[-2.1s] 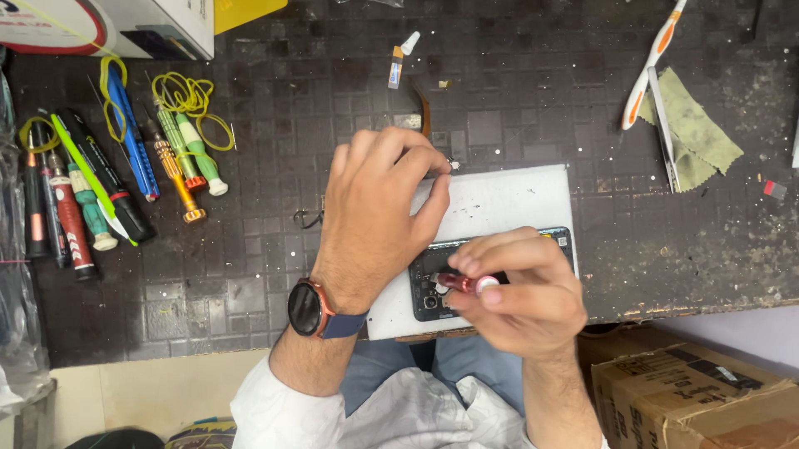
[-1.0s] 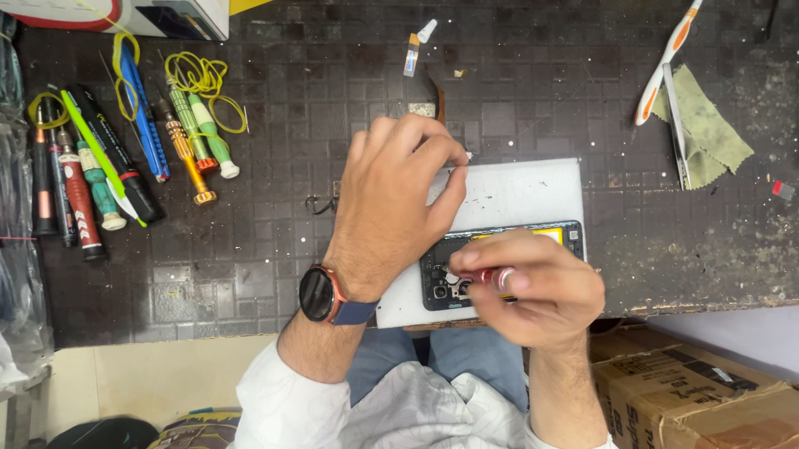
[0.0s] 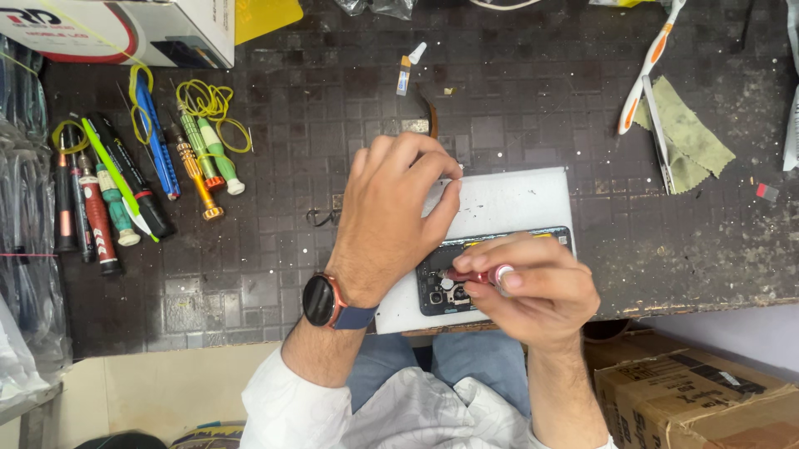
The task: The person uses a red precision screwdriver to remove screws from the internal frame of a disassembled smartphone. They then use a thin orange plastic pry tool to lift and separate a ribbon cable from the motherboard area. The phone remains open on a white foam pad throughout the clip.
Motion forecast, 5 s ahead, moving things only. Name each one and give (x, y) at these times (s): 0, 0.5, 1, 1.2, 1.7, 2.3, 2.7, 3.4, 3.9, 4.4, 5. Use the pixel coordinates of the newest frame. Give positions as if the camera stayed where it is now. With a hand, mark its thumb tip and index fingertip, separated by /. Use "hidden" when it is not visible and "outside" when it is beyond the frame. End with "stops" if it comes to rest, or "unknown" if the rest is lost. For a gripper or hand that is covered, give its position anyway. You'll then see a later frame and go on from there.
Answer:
red precision screwdriver: (481, 276) (475, 271) (470, 283) (454, 282) (459, 281) (459, 279) (466, 278) (460, 280) (573, 218) (562, 243) (518, 243)
left hand: (455, 187)/(453, 177) (452, 185)/(451, 174) (451, 180)/(447, 168) (447, 180)/(446, 169) (447, 179)/(443, 171) (448, 179)/(443, 172) (448, 180)/(444, 173) (450, 180)/(446, 172) (475, 212)/(468, 203) (457, 180)/(455, 171) (436, 176)/(437, 165)
right hand: (467, 286)/(505, 270) (467, 279)/(496, 266) (454, 290)/(483, 278) (442, 291)/(473, 283) (453, 285)/(482, 280) (448, 287)/(479, 283) (453, 286)/(486, 275) (453, 288)/(482, 280) (566, 214)/(642, 222) (557, 232)/(634, 248) (511, 246)/(574, 240)

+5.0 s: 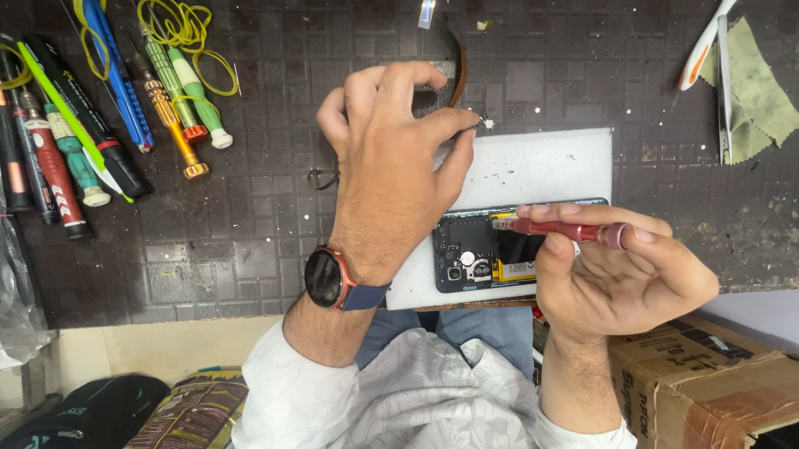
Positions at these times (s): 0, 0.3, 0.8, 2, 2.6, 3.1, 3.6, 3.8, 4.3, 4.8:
red precision screwdriver: (564, 229) (563, 229) (536, 237) (543, 228) (543, 233) (547, 225) (539, 230) (539, 227) (541, 227) (581, 215)
left hand: (468, 140)/(471, 126) (466, 139)/(470, 113) (468, 141)/(467, 110) (483, 151)/(482, 127) (483, 155)/(485, 128) (482, 156)/(484, 129) (481, 157)/(483, 129) (481, 156)/(483, 127) (482, 157)/(484, 128) (486, 160)/(502, 146)
right hand: (555, 232)/(638, 233) (556, 231)/(637, 234) (529, 235)/(574, 229) (543, 222)/(607, 224) (533, 226)/(610, 227) (541, 227)/(612, 225) (535, 231)/(586, 221) (526, 233)/(587, 217) (529, 227)/(593, 215) (579, 210)/(669, 203)

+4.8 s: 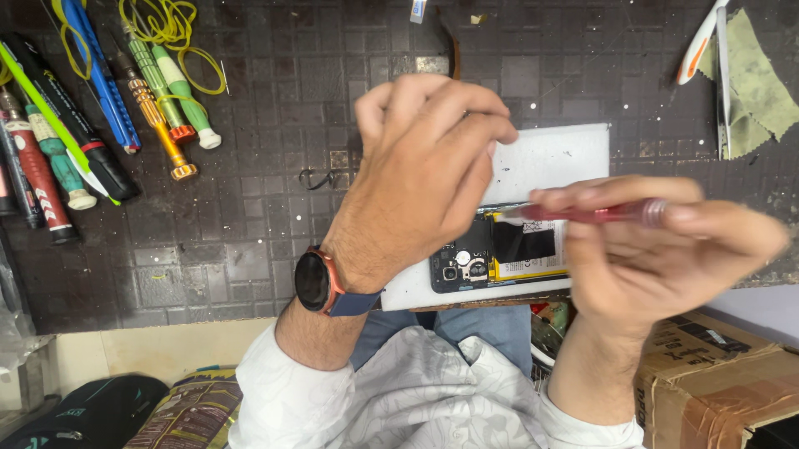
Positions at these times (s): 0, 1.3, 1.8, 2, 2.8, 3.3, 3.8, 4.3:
red precision screwdriver: (584, 213) (498, 225) (470, 235) (470, 237) (462, 238) (475, 228) (476, 233) (479, 233)
left hand: (486, 157)/(503, 142) (473, 156)/(472, 141) (477, 145)/(472, 134) (477, 145)/(470, 134) (473, 139)/(463, 128) stops
right hand: (582, 208)/(677, 202) (492, 229)/(563, 216) (446, 252)/(490, 236) (457, 239)/(494, 236) (461, 236)/(484, 231) (468, 237)/(500, 228) (459, 243)/(502, 232) (461, 242)/(500, 236)

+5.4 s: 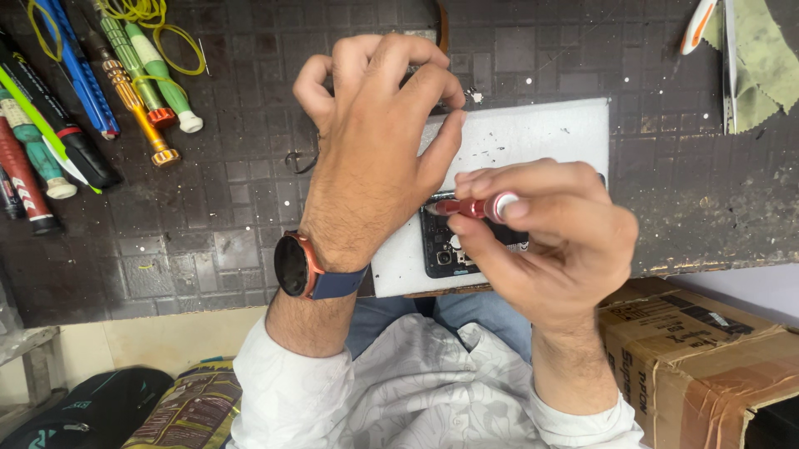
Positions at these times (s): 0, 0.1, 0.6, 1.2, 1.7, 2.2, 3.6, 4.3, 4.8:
red precision screwdriver: (472, 207) (474, 203) (461, 212) (465, 208) (606, 149) (629, 136) (452, 271) (450, 264) (458, 266)
left hand: (463, 117)/(453, 108) (462, 119)/(455, 107) (462, 119)/(455, 105) (463, 118)/(457, 105) (475, 118)/(465, 118) (487, 149)/(484, 139) (459, 116)/(448, 75) stops
right hand: (459, 210)/(515, 193) (469, 206)/(525, 186) (447, 221)/(492, 200) (453, 221)/(499, 202) (600, 141)/(704, 134) (629, 136)/(732, 138) (438, 266)/(464, 266) (435, 265)/(465, 265) (439, 273)/(468, 269)

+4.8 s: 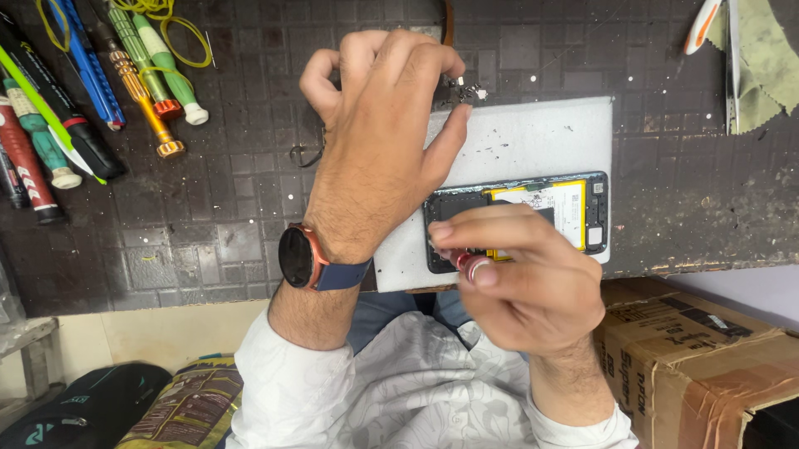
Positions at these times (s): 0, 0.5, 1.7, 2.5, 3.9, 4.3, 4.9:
red precision screwdriver: (464, 262) (463, 276) (473, 278) (490, 269) (489, 266) (478, 276) (492, 275)
left hand: (466, 112)/(457, 69) (467, 112)/(457, 71) (467, 115)/(461, 77) (477, 114)/(473, 71) (481, 128)/(478, 94) stops
right hand: (445, 269)/(474, 264) (439, 276)/(467, 278) (458, 267)/(489, 278) (466, 273)/(511, 278) (474, 269)/(522, 275) (460, 285)/(506, 292) (472, 273)/(521, 272)

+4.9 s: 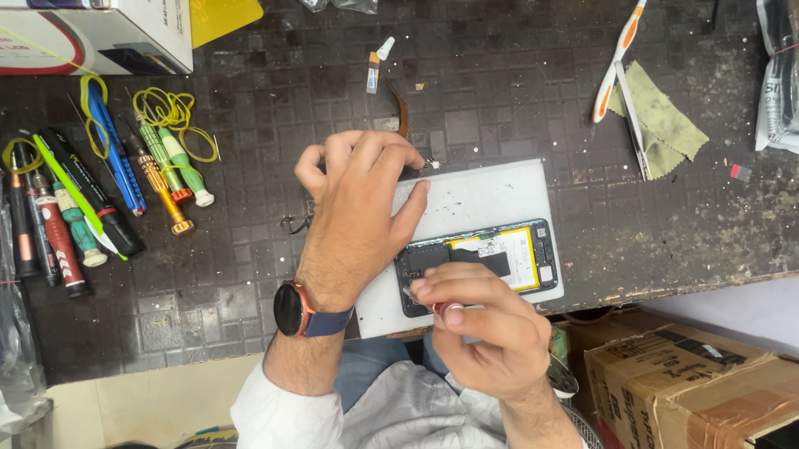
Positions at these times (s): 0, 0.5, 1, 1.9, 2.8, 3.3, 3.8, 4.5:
red precision screwdriver: (438, 308) (516, 241) (546, 213) (548, 215) (508, 274) (452, 288) (446, 295) (419, 333)
left hand: (425, 191)/(418, 169) (436, 184)/(429, 182) (466, 241)/(450, 234) (461, 240)/(454, 232) (411, 172)/(409, 168) (411, 174)/(405, 160) (413, 177)/(407, 163) (416, 176)/(412, 162)
right hand: (427, 310)/(453, 302) (513, 239)/(573, 225) (548, 207)/(611, 193) (554, 208)/(619, 196) (500, 272)/(562, 246) (452, 299)/(484, 267) (442, 304)/(472, 277) (412, 336)/(419, 328)

